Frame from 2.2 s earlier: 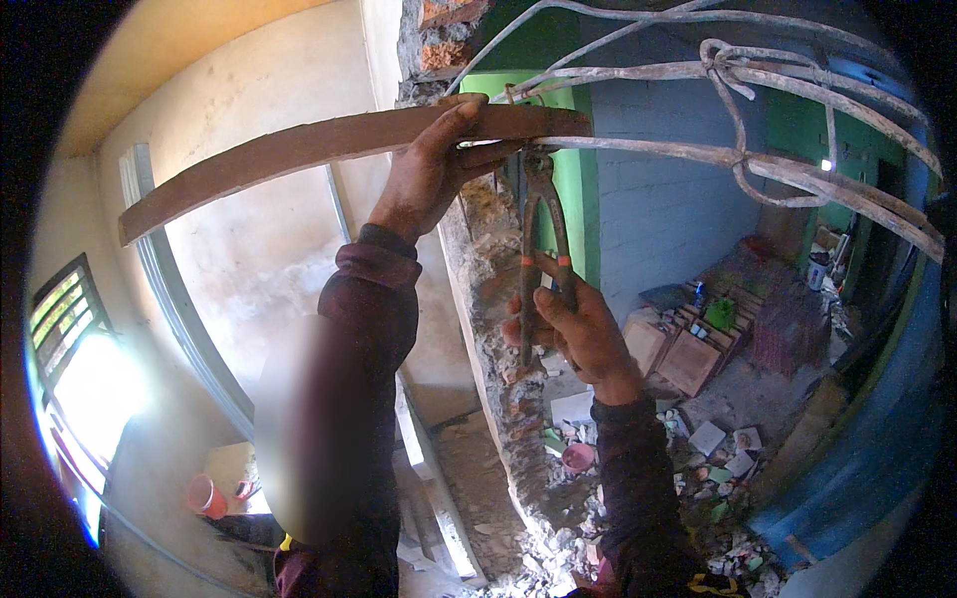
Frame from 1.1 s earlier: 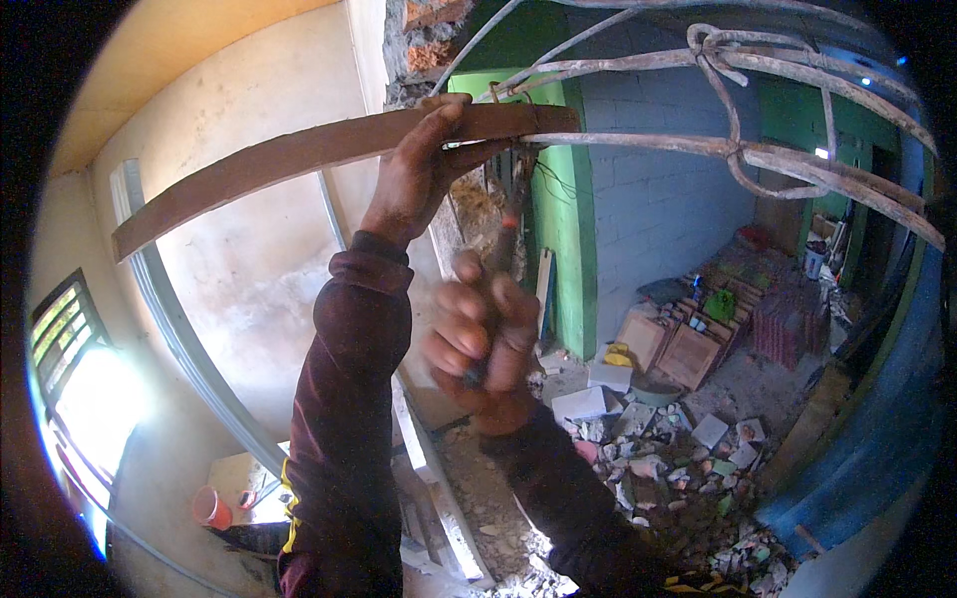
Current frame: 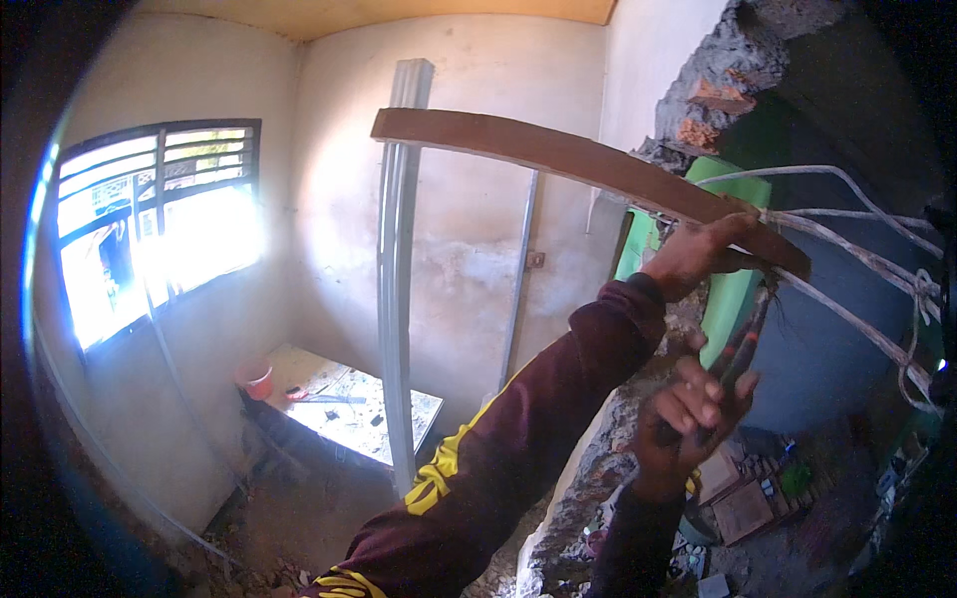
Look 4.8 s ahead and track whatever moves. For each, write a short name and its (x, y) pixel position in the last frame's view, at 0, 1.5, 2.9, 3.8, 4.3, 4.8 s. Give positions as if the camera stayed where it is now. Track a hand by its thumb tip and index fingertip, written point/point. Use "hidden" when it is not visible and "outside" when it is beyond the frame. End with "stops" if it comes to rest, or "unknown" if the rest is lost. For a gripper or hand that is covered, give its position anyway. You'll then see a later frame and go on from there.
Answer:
long pincers with orange-banded handles: (743, 344) (730, 363) (736, 358) (737, 366) (729, 360) (738, 370)
brown wooden plank: (610, 167) (635, 176) (619, 165) (629, 162) (634, 165) (620, 161)
left hand: (748, 227)/(754, 220) (734, 221)/(746, 220) (742, 215)/(752, 219) (733, 214)/(744, 222) (733, 213)/(742, 217) (741, 218)/(743, 217)
right hand: (758, 380)/(713, 334) (705, 404)/(720, 370) (735, 420)/(709, 390) (748, 400)/(716, 366) (724, 415)/(691, 370) (711, 411)/(737, 386)

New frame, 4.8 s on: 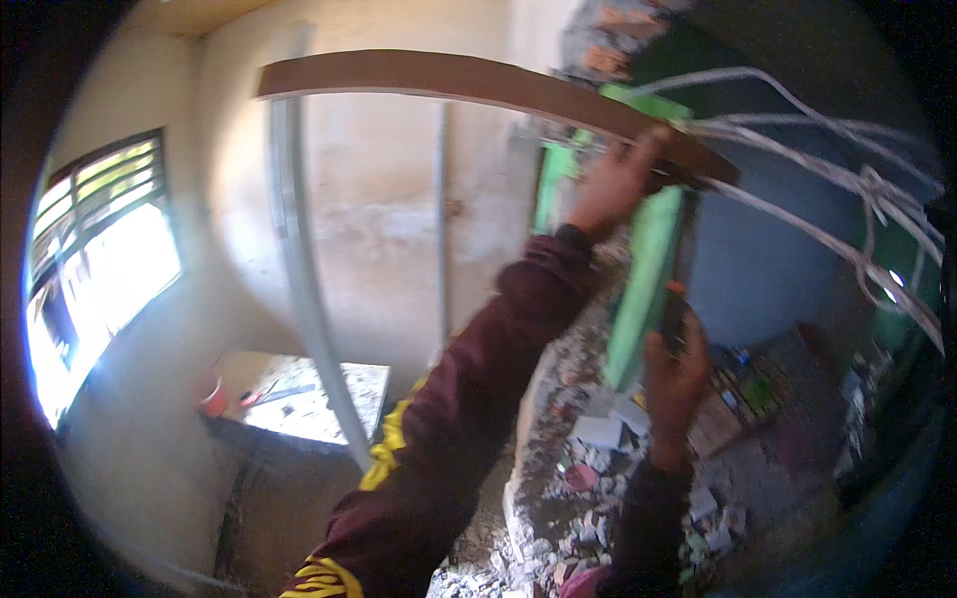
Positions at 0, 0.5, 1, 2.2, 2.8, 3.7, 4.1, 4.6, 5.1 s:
long pincers with orange-banded handles: (676, 287) (683, 281) (693, 286) (620, 410) (616, 510) (582, 514) (574, 523) (588, 536) (642, 503)
brown wooden plank: (520, 90) (529, 93) (507, 85) (519, 85) (490, 68) (508, 74) (513, 84) stops
left hand: (659, 132)/(661, 134) (666, 138)/(677, 146) (664, 144)/(673, 146) (667, 137)/(677, 140) (486, 38)/(510, 49) (262, 62)/(273, 64) (260, 74)/(275, 57) (258, 86)/(265, 52) (259, 92)/(270, 69)
right hand: (654, 331)/(678, 303) (698, 330)/(659, 294) (664, 332)/(704, 303) (599, 423)/(583, 412) (604, 507)/(609, 495) (569, 509)/(574, 497) (558, 516)/(562, 504) (567, 529)/(570, 517) (637, 479)/(636, 465)

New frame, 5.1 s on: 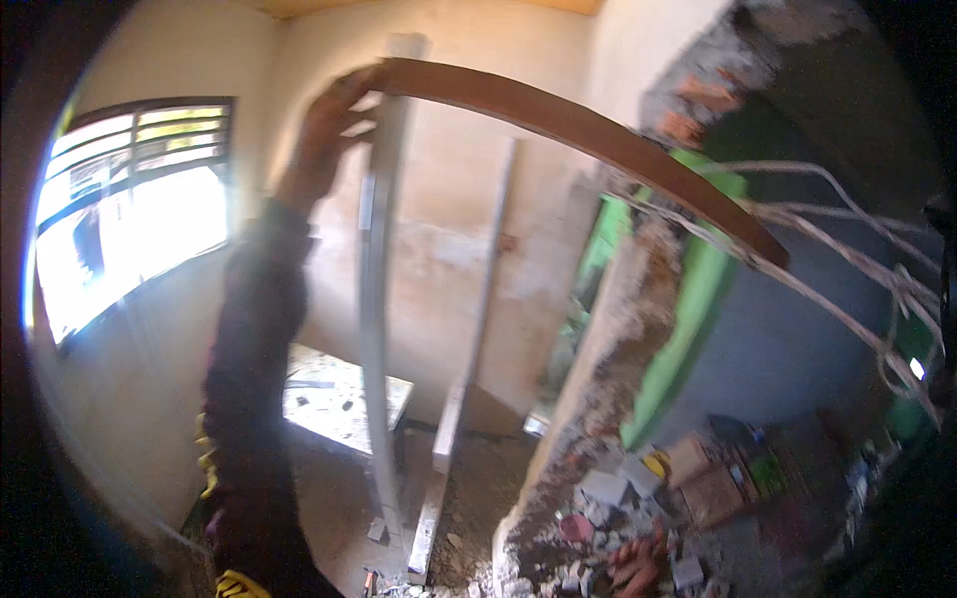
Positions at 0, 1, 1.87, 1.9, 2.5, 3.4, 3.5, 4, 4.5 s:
long pincers with orange-banded handles: (640, 559) (766, 353) (750, 344) (750, 348) (768, 367) (693, 480) (696, 496) (659, 519) (615, 582)
brown wooden plank: (606, 139) (611, 146) (629, 156) (629, 157) (617, 153) (609, 146) (609, 146) (599, 143) (693, 186)
left hand: (359, 92)/(371, 71) (746, 274)/(749, 240) (742, 267)/(749, 230) (743, 267)/(750, 230) (753, 264)/(751, 230) (675, 192)/(704, 145) (538, 92)/(526, 28) (339, 118)/(344, 79) (326, 61)/(362, 54)
right hand: (640, 535)/(642, 522) (754, 349)/(755, 328) (741, 353)/(743, 332) (727, 359)/(731, 334) (772, 344)/(770, 349) (669, 486)/(680, 476) (670, 503)/(684, 493) (642, 525)/(650, 519) (602, 577)/(606, 583)

